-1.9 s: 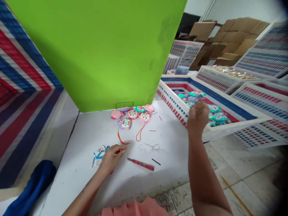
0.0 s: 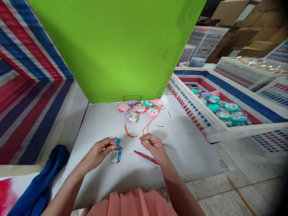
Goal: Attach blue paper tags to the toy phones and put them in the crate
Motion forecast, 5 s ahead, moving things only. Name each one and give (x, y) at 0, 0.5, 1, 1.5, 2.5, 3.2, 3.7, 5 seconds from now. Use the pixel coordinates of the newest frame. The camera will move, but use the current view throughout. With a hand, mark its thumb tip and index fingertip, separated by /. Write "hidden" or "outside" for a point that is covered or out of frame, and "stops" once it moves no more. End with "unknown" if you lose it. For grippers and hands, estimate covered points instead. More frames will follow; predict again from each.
purple toy phone with orange strap: (133, 117) (133, 117) (133, 117) (133, 117) (133, 117) (133, 117) (132, 117) (141, 135)
blue paper tag: (116, 157) (117, 155) (119, 152) (124, 149) (127, 154) (134, 150) (141, 147) (138, 144)
left hand: (116, 146)/(116, 148) (115, 159)/(117, 149) (120, 151)/(120, 151) (126, 150)/(126, 150) (125, 149)/(126, 151) (129, 133)/(129, 131) (126, 119)/(126, 119) (139, 137)/(142, 137)
right hand: (143, 142)/(143, 142) (143, 139)/(143, 139) (132, 149)/(132, 150) (132, 150)/(130, 151) (129, 148)/(129, 148) (135, 148)/(137, 150) (143, 144)/(145, 148) (141, 139)/(140, 138)

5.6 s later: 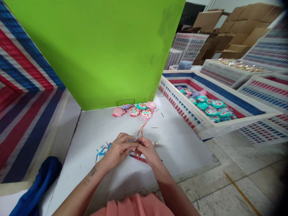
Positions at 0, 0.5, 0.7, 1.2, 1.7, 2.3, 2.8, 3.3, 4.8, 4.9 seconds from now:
purple toy phone with orange strap: (133, 140) (131, 139) (131, 139) (139, 145) (139, 146) (139, 148) (140, 146) (200, 101) hidden hidden
blue paper tag: (134, 151) (132, 143) (132, 143) (132, 147) (131, 149) (131, 148) (132, 150) hidden hidden hidden
bundle of clear plastic tag fasteners: (155, 144) (155, 144) (155, 144) (155, 144) (155, 144) (155, 144) (155, 144) (155, 144) (138, 148) (138, 148)
left hand: (134, 148)/(140, 146) (139, 155)/(139, 155) (139, 155)/(141, 155) (128, 141)/(128, 142) (128, 143)/(129, 143) (129, 146)/(129, 147) (128, 145)/(130, 141) (131, 149)/(133, 146) (131, 148)/(130, 151) (128, 146)/(127, 151)
right hand: (134, 143)/(135, 143) (133, 142)/(135, 143) (134, 141)/(136, 142) (133, 143)/(132, 144) (133, 144)/(132, 146) (134, 146)/(133, 148) (136, 142)/(135, 144) (210, 98)/(214, 93) (136, 150)/(132, 145) (136, 150)/(132, 145)

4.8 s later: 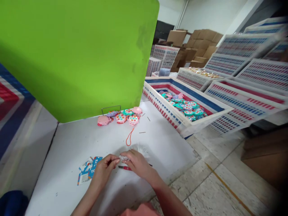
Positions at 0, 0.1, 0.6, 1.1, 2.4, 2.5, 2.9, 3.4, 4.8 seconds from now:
bundle of clear plastic tag fasteners: (126, 158) (126, 158) (141, 147) stops
left hand: (119, 159)/(118, 163) (116, 158)/(115, 163) (116, 161)/(116, 164) (109, 170)/(108, 174) (106, 165)/(109, 161) (107, 165)/(109, 160) (110, 167)/(113, 160) (111, 168)/(115, 161) (104, 145)/(107, 140)
right hand: (124, 161)/(120, 156) (124, 160)/(120, 155) (119, 164)/(116, 163) (129, 148)/(130, 147) (119, 163)/(117, 165) (119, 163)/(117, 165) (117, 163)/(115, 166) (115, 165)/(114, 167) (113, 162)/(114, 166)

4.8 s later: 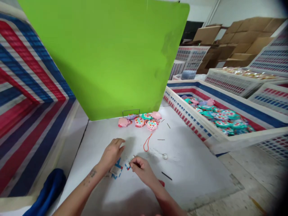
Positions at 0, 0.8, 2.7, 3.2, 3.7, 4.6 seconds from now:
pink toy phone with orange strap: (123, 122) (126, 142) hidden hidden (155, 175) (153, 172)
blue paper tag: (128, 165) (133, 157) (137, 153) (145, 153) (146, 151) (149, 147)
left hand: (124, 145)/(127, 142) (125, 141)/(124, 135) unknown
right hand: (131, 164)/(131, 168) (135, 157)/(132, 158) (139, 152)/(138, 153) (146, 153)/(145, 152) (158, 154)/(155, 153) (152, 150)/(149, 149)

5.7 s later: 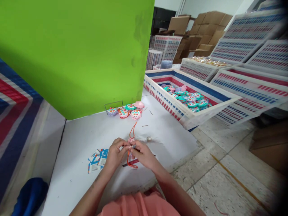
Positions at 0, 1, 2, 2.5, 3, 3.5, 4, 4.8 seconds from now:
pink toy phone with orange strap: (132, 146) (134, 145) (131, 155) (131, 158) (150, 119) hidden hidden hidden
blue paper tag: (133, 147) (130, 154) (126, 155) hidden hidden hidden hidden hidden
bundle of clear plastic tag fasteners: (147, 140) (147, 140) (147, 140) (147, 140) (147, 140) (137, 142) (133, 144) hidden
left hand: (130, 146)/(130, 147) (127, 150)/(130, 146) (124, 150)/(124, 147) (125, 152)/(125, 153) (125, 152)/(126, 146) (128, 153)/(130, 150) (129, 151)/(129, 144) (118, 142)/(118, 142)
right hand: (131, 149)/(129, 147) (130, 148)/(128, 149) (128, 149)/(127, 153) (129, 150)/(128, 155) (161, 105)/(160, 106) (139, 145)/(139, 136) (136, 144)/(136, 143) (135, 146)/(133, 140)

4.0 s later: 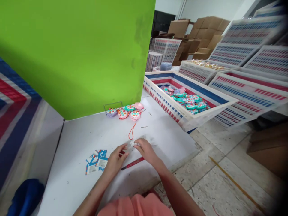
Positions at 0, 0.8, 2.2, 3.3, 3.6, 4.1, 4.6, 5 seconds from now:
blue paper tag: (102, 163) hidden (103, 163) (121, 154) (122, 153) (122, 154) (127, 156) (130, 157)
bundle of clear plastic tag fasteners: (132, 145) hidden (138, 144) stops
left hand: (128, 152)/(128, 145) (117, 143)/(117, 143) (101, 164)/(102, 159) (122, 156)/(127, 151) (120, 158)/(126, 150) (121, 154)/(121, 158) (120, 135)/(121, 132) (140, 120)/(140, 113)
right hand: (135, 145)/(134, 144) (134, 146)/(132, 141) (124, 158)/(121, 158) (126, 154)/(124, 157) (127, 152)/(124, 155) (121, 157)/(119, 154) (127, 154)/(127, 158) (131, 154)/(131, 158)

